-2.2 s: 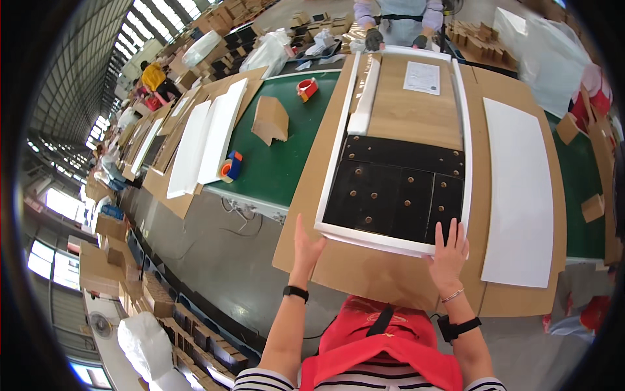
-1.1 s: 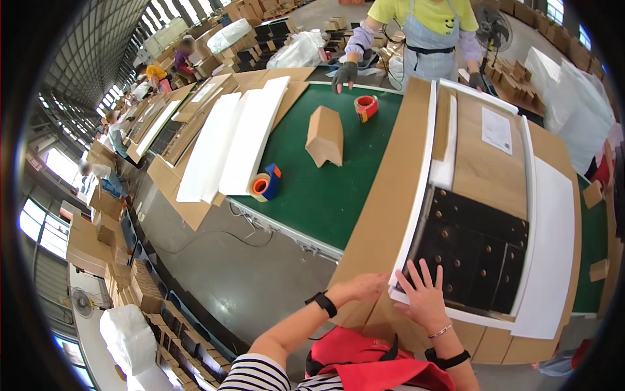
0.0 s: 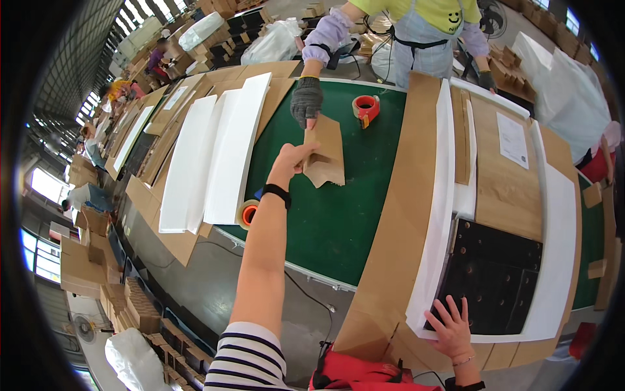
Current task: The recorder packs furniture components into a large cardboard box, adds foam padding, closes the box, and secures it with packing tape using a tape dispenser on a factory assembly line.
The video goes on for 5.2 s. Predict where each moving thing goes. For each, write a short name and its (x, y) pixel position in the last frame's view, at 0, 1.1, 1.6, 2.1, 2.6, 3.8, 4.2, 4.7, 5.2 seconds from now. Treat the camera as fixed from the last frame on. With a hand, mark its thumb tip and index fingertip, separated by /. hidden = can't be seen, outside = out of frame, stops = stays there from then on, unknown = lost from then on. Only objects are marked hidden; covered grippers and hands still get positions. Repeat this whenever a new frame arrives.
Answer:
brown cardboard corner protector: (323, 149) (409, 312) hidden hidden hidden hidden hidden hidden hidden
brown cardboard corner protector: hidden (334, 156) (334, 156) (325, 149) (257, 125) (535, 361) (527, 348) (526, 337) (528, 333)
left hand: (315, 146)/(306, 159) (398, 313)/(410, 285) (335, 159)/(313, 158) (341, 161)/(320, 160) (271, 132)/(267, 143) (505, 373)/(528, 337) (528, 359)/(540, 346) (531, 339)/(538, 324) (540, 337)/(541, 315)
right hand: (430, 338)/(427, 315) (422, 334)/(418, 311) (430, 331)/(429, 312) (436, 323)/(435, 307) (437, 322)/(437, 305) (516, 343)/(539, 331) (520, 336)/(517, 328) (509, 347)/(514, 321) (548, 319)/(560, 314)

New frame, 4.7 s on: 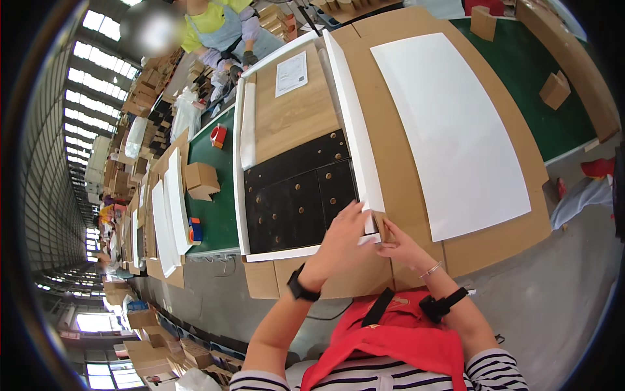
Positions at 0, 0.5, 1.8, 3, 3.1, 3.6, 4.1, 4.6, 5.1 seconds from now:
wide white foam sheet: (451, 132) (451, 132) (422, 140) (298, 155) (301, 152) (290, 156) stops
left hand: (376, 234)/(375, 213) (430, 225)/(405, 198) (333, 216)/(337, 201) (263, 236)/(255, 221) (268, 236)/(260, 221) (311, 255)/(292, 228) (318, 256)/(299, 223) (378, 252)/(380, 220) (379, 244)/(379, 218)
right hand: (378, 251)/(385, 218) (492, 191)/(511, 176) (497, 222)/(486, 206) (359, 237)/(388, 206) (365, 231)/(391, 206) (365, 227)/(383, 211) (363, 227)/(385, 212) (380, 224)/(394, 208) (406, 233)/(409, 216)

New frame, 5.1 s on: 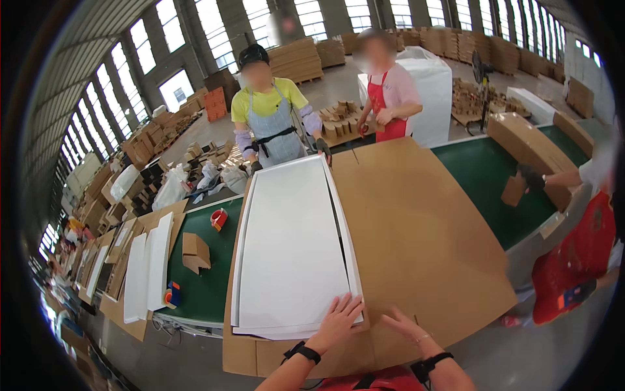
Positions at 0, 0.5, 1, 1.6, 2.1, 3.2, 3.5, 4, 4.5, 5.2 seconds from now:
large printed cardboard box: (361, 259) (365, 256) (375, 249) (365, 240) (369, 240) (320, 276) (316, 272) (314, 275) (315, 275) (318, 268)
brown cardboard corner protector: hidden hidden (252, 338) (252, 338) (252, 338) hidden hidden (271, 336) (262, 333) (248, 328)
left hand: (361, 324)/(362, 302) (363, 325)/(367, 301) (367, 322)/(372, 302) (373, 319)/(373, 297) (380, 315)/(374, 289) (279, 340)/(274, 332) (281, 344)/(271, 325) (279, 348)/(271, 329) (251, 284)/(250, 277) (234, 337)/(236, 331)
right hand: (383, 318)/(384, 307) (468, 321)/(458, 320) (465, 324)/(468, 313) (405, 359)/(410, 342) (399, 356)/(405, 344) (289, 337)/(282, 314) (255, 322)/(246, 308) (242, 323)/(236, 311) (245, 324)/(247, 321) (250, 329)/(253, 326)

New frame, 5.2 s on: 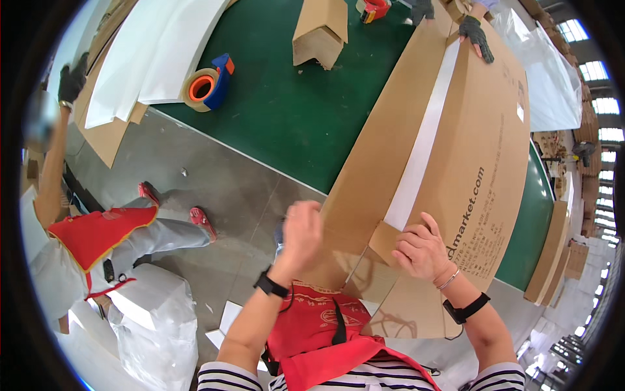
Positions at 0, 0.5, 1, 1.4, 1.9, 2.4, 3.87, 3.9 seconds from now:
blue and orange tape dispenser: (208, 85) (208, 85) (208, 85) (199, 88) (407, 160) (437, 217) (458, 132) (443, 127)
left hand: (318, 218)/(320, 206) (392, 244)/(383, 222) (370, 254)/(368, 214) (208, 111)/(197, 103) (371, 142)/(367, 150) (417, 198)/(398, 196) (455, 117)/(442, 115) (445, 116)/(431, 113)
right hand: (396, 250)/(404, 248) (393, 245)/(402, 247) (402, 221)/(437, 190) (403, 221)/(436, 197) (397, 214)/(438, 225) (390, 225)/(433, 245) (419, 170)/(459, 187) (419, 175)/(458, 192)

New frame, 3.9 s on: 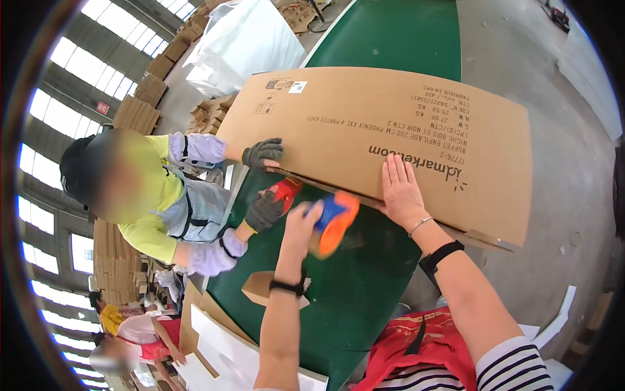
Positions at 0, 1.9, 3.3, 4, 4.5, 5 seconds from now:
blue and orange tape dispenser: (332, 223) (315, 256) (316, 211) (310, 269) (336, 246) (329, 273)
left hand: (321, 205)/(322, 214) (308, 266)/(305, 257) (319, 210)/(311, 202) (310, 277)/(303, 264) (357, 238)/(347, 233) (357, 222)/(341, 221)
right hand: (380, 205)/(387, 163) (360, 144)/(369, 149) (347, 156)/(346, 145) (361, 198)/(342, 166) (366, 198)/(345, 161) (357, 199)/(336, 163)

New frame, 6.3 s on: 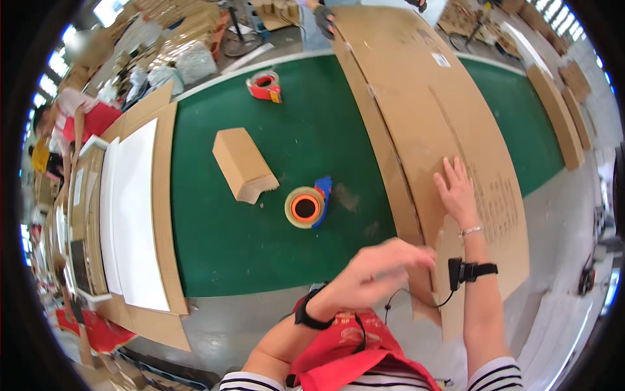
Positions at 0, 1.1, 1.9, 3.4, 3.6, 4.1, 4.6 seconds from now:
large printed cardboard box: (439, 156) (453, 185) (445, 199) (439, 165) (438, 155) (440, 150) (444, 154)
blue and orange tape dispenser: (308, 204) (308, 204) (308, 204) (308, 204) (308, 204) (308, 204) (345, 217)
left hand: (403, 275)/(432, 257) (406, 255)/(413, 269) (385, 274)/(391, 266) (436, 263)/(433, 251) (427, 255)/(432, 239) (330, 241)/(308, 235) (355, 232)/(338, 232)
right hand: (436, 177)/(448, 160) (465, 326)/(470, 317) (517, 246)/(507, 231) (501, 235)/(512, 208) (503, 246)/(514, 212) (503, 240)/(504, 224) (506, 244)/(505, 228)

